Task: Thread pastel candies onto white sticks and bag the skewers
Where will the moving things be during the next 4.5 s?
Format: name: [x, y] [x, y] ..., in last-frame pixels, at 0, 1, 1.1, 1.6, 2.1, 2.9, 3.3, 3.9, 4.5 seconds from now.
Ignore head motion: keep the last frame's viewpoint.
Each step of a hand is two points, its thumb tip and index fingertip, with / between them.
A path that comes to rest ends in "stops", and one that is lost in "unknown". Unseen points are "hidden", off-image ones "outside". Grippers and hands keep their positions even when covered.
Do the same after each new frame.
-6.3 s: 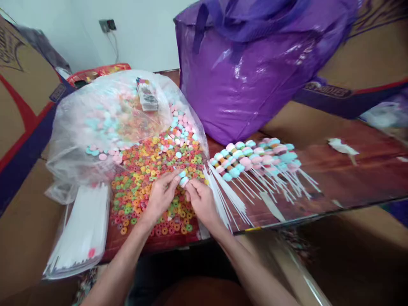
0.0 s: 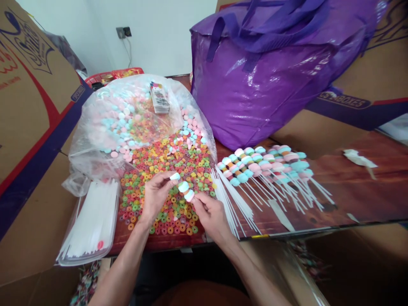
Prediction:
white stick with blue candies: [188, 194] [181, 191] [181, 190] [193, 184] [298, 169] [285, 160] hidden hidden hidden
white stick with pink and blue candies: hidden hidden hidden hidden hidden hidden [216, 185] [214, 184] [206, 177]
pale blue candy: [175, 177] [180, 183] [179, 182] [185, 177] hidden hidden hidden hidden hidden
pale blue candy: hidden hidden hidden hidden hidden hidden hidden [189, 146] [197, 177]
left hand: [178, 181]/[176, 175] [178, 184]/[181, 180] [178, 183]/[179, 179] [172, 180]/[169, 175] [174, 182]/[173, 178] [186, 149]/[189, 147] [194, 150]/[193, 149] [186, 149]/[190, 150] [199, 172]/[196, 175]
right hand: [193, 198]/[191, 207] [184, 196]/[181, 204] [184, 194]/[182, 204] [208, 194]/[200, 199] [295, 170]/[290, 169] [227, 194]/[225, 194] [221, 195]/[217, 196] [220, 194]/[217, 195] [199, 180]/[196, 175]

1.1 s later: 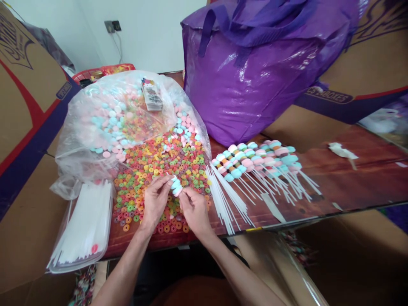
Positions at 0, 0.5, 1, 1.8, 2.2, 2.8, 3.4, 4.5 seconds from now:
white stick with blue candies: [177, 188] [188, 182] [289, 162] [278, 155] hidden hidden hidden hidden
white stick with pink and blue candies: hidden hidden hidden hidden [212, 181] [210, 180] [202, 174] [194, 186]
pale blue candy: hidden hidden hidden hidden hidden [184, 143] [193, 174] [179, 186]
left hand: [173, 181]/[175, 177] [167, 179]/[164, 173] [169, 180]/[168, 176] [181, 147]/[184, 144] [189, 147]/[188, 147] [182, 147]/[185, 147] [194, 170]/[192, 172] [177, 186]/[185, 179]
right hand: [181, 192]/[179, 202] [204, 191]/[196, 197] [287, 164]/[282, 163] [223, 190]/[221, 190] [217, 191]/[213, 192] [216, 190]/[213, 192] [195, 178]/[192, 172] [185, 186]/[181, 185]

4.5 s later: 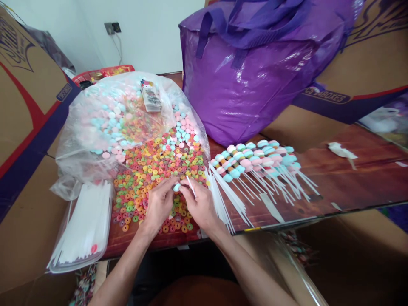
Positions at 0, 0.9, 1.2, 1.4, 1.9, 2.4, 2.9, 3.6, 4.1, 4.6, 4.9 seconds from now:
white stick with pink and blue candies: [191, 187] [177, 192] [176, 194] [175, 192] [197, 184] [196, 188] [192, 190] [187, 190] [184, 194] [181, 198] [177, 190]
pale blue candy: [177, 187] [166, 183] [169, 185] [172, 186] [194, 180] [194, 186] [190, 187] [184, 188] [181, 192] [180, 197] [176, 189]
orange candy ring: hidden hidden hidden hidden hidden hidden [179, 177] [178, 185] [175, 187] [175, 194] [173, 185]
left hand: [174, 186]/[182, 180] [169, 183]/[167, 177] [172, 187]/[171, 179] [172, 191]/[174, 182] [182, 184]/[188, 178] [182, 182]/[187, 181] [181, 179]/[182, 176] [180, 186]/[180, 183] [174, 187]/[176, 181] [179, 193]/[176, 192] [174, 185]/[171, 186]
right hand: [182, 186]/[178, 186] [184, 199]/[175, 198] [183, 198]/[178, 206] [181, 197]/[177, 204] [199, 187]/[197, 198] [200, 192]/[196, 201] [197, 194]/[191, 197] [193, 194]/[190, 204] [190, 196]/[187, 204] [186, 201]/[184, 211] [182, 195]/[179, 204]

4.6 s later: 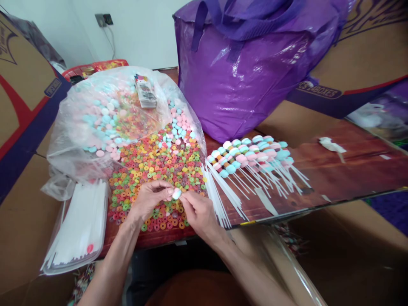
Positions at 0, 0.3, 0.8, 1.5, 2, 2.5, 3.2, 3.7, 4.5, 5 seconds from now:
white stick with pink and blue candies: [178, 195] [174, 187] [189, 173] [189, 175] [188, 176] [186, 177] [185, 178] [186, 177] [197, 172] [183, 187]
pale blue candy: [177, 194] [172, 186] [190, 175] [190, 176] [189, 178] [187, 178] [186, 179] [187, 179] [197, 173] [184, 189]
pink candy: hidden hidden hidden hidden hidden hidden hidden [180, 142] [188, 179] [163, 170]
orange candy ring: [172, 190] [169, 182] [187, 170] [187, 172] [185, 173] [184, 174] [182, 175] [183, 174] [195, 167] [180, 184]
left hand: [175, 190]/[173, 189] [171, 181]/[168, 183] [175, 154]/[177, 162] [178, 145]/[179, 149] [177, 154]/[178, 156] [173, 153]/[177, 155] [175, 142]/[182, 142] [180, 142]/[184, 141] [192, 184]/[191, 174] [169, 172]/[165, 166]
right hand: [183, 197]/[181, 208] [179, 191]/[176, 201] [193, 180]/[191, 190] [195, 182]/[193, 192] [194, 182]/[192, 192] [193, 183]/[190, 192] [192, 184]/[189, 191] [193, 183]/[190, 192] [195, 180]/[195, 191] [190, 196]/[190, 208]

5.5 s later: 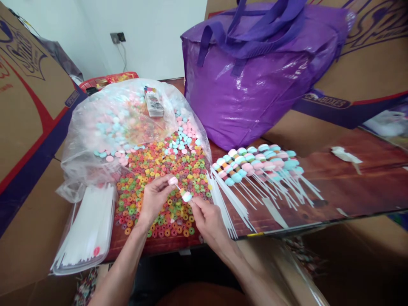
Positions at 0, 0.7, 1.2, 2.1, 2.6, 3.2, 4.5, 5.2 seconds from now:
white stick with pink and blue candies: [186, 196] [187, 194] [205, 188] [189, 192] [198, 182] [195, 185] [190, 185] [185, 186]
pale blue candy: [187, 196] [188, 195] [207, 191] [191, 195] [200, 185] [197, 187] [193, 189] [188, 191]
pink candy: [173, 181] [185, 189] [201, 183] [185, 187] [196, 176] [192, 180] [187, 180] [184, 183]
yellow candy ring: hidden hidden hidden [179, 181] [193, 170] [189, 174] [184, 175] hidden
left hand: [177, 185]/[175, 176] [184, 195]/[188, 184] [190, 175]/[193, 178] [183, 181]/[175, 175] [182, 155]/[187, 154] [183, 148]/[188, 145] [180, 170]/[180, 164] [179, 178]/[184, 172]
right hand: [192, 202]/[190, 213] [192, 198]/[191, 209] [210, 196]/[210, 208] [195, 200]/[195, 211] [203, 190]/[203, 204] [201, 193]/[203, 205] [196, 194]/[197, 207] [190, 194]/[192, 205]

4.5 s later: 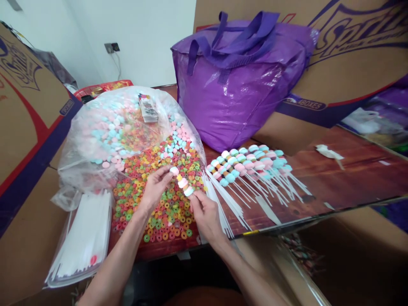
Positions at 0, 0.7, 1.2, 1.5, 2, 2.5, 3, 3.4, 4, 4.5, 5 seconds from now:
white stick with pink and blue candies: [186, 188] [181, 189] [183, 189] [186, 189] [273, 167] [262, 158] stops
bare white stick: hidden hidden hidden hidden hidden hidden [210, 189] [209, 186] [200, 189] [195, 192] [195, 197]
pink candy: [174, 171] [177, 178] [180, 181] [180, 183] hidden hidden hidden hidden hidden hidden hidden
pink candy: hidden hidden hidden hidden hidden hidden hidden [176, 164] [186, 192] stops
left hand: [175, 173]/[175, 167] [175, 181]/[180, 175] [179, 183]/[182, 177] [178, 181]/[176, 175] [169, 172]/[168, 168] [181, 153]/[185, 154] [192, 155]/[190, 152] [179, 159]/[177, 161] [171, 179]/[170, 180] [186, 192]/[188, 195] [187, 196]/[188, 193]
right hand: [192, 196]/[193, 208] [186, 196]/[188, 207] [186, 193]/[187, 204] [201, 196]/[201, 208] [278, 166]/[273, 167] [215, 197]/[215, 197] [217, 196]/[214, 196] [212, 196]/[213, 196] [205, 199]/[202, 204] [203, 201]/[198, 206] [203, 207]/[197, 211]

